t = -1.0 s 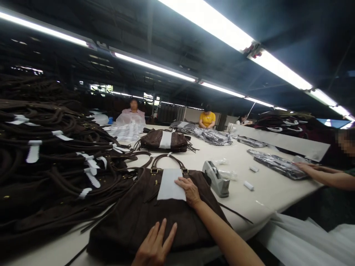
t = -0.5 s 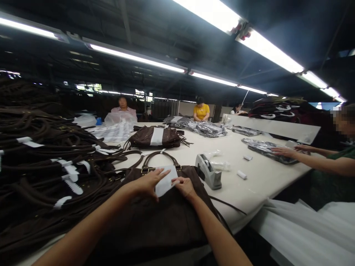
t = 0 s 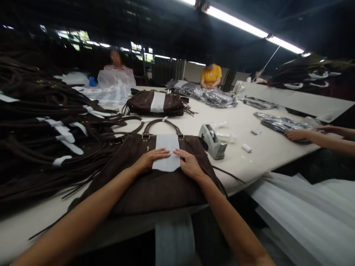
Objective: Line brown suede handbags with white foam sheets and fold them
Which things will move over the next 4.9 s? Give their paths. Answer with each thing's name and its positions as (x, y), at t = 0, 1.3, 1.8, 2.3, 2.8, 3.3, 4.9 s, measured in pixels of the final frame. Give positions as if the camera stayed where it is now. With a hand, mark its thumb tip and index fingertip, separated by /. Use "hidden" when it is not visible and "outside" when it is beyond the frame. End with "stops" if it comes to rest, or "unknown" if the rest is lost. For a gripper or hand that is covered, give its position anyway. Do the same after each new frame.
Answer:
white foam sheet: (167, 153) (168, 155) (164, 159) (160, 179) (160, 178) (162, 178) (153, 166)
left hand: (164, 166)/(170, 157) (162, 168)/(171, 162) (157, 171)/(169, 165) (157, 178)/(160, 178) (152, 182)/(157, 188) (152, 177)/(154, 186) (149, 160)/(146, 161)

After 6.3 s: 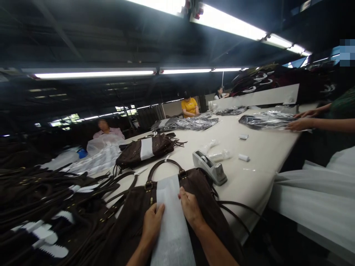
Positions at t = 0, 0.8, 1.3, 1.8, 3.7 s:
white foam sheet: (171, 220) (171, 229) (173, 223) (169, 207) (170, 207)
left hand: (165, 203)/(165, 208) (159, 207)/(157, 209) (176, 219)/(172, 205) (176, 223)/(176, 205) (182, 222)/(179, 202)
right hand: (179, 190)/(177, 201) (175, 206)/(177, 194) (181, 205)/(177, 203) (202, 184)/(209, 185) (211, 163)/(213, 164)

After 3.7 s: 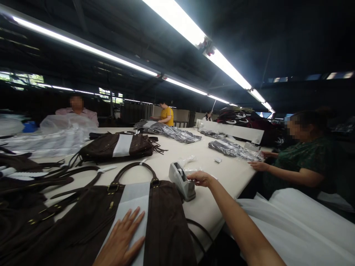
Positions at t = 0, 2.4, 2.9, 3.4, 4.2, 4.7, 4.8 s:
white foam sheet: (131, 218) (127, 243) (127, 231) (130, 220) (129, 224) (126, 241) (124, 241)
right hand: (186, 179)/(188, 180) (138, 199)/(141, 202) (190, 170)/(190, 173) (185, 178)/(186, 179) (197, 192)/(197, 199) (132, 190)/(136, 192) (134, 192)/(135, 194)

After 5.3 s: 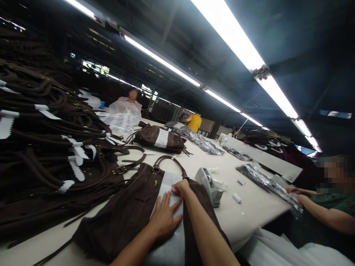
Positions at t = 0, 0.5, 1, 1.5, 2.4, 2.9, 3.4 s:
white foam sheet: (169, 211) (168, 210) (171, 203) (171, 197) (171, 208) stops
right hand: (172, 181)/(172, 183) (174, 194)/(175, 191) (216, 176)/(215, 178) (219, 180)/(220, 183) (186, 180)/(187, 184) (166, 181)/(166, 184) unknown

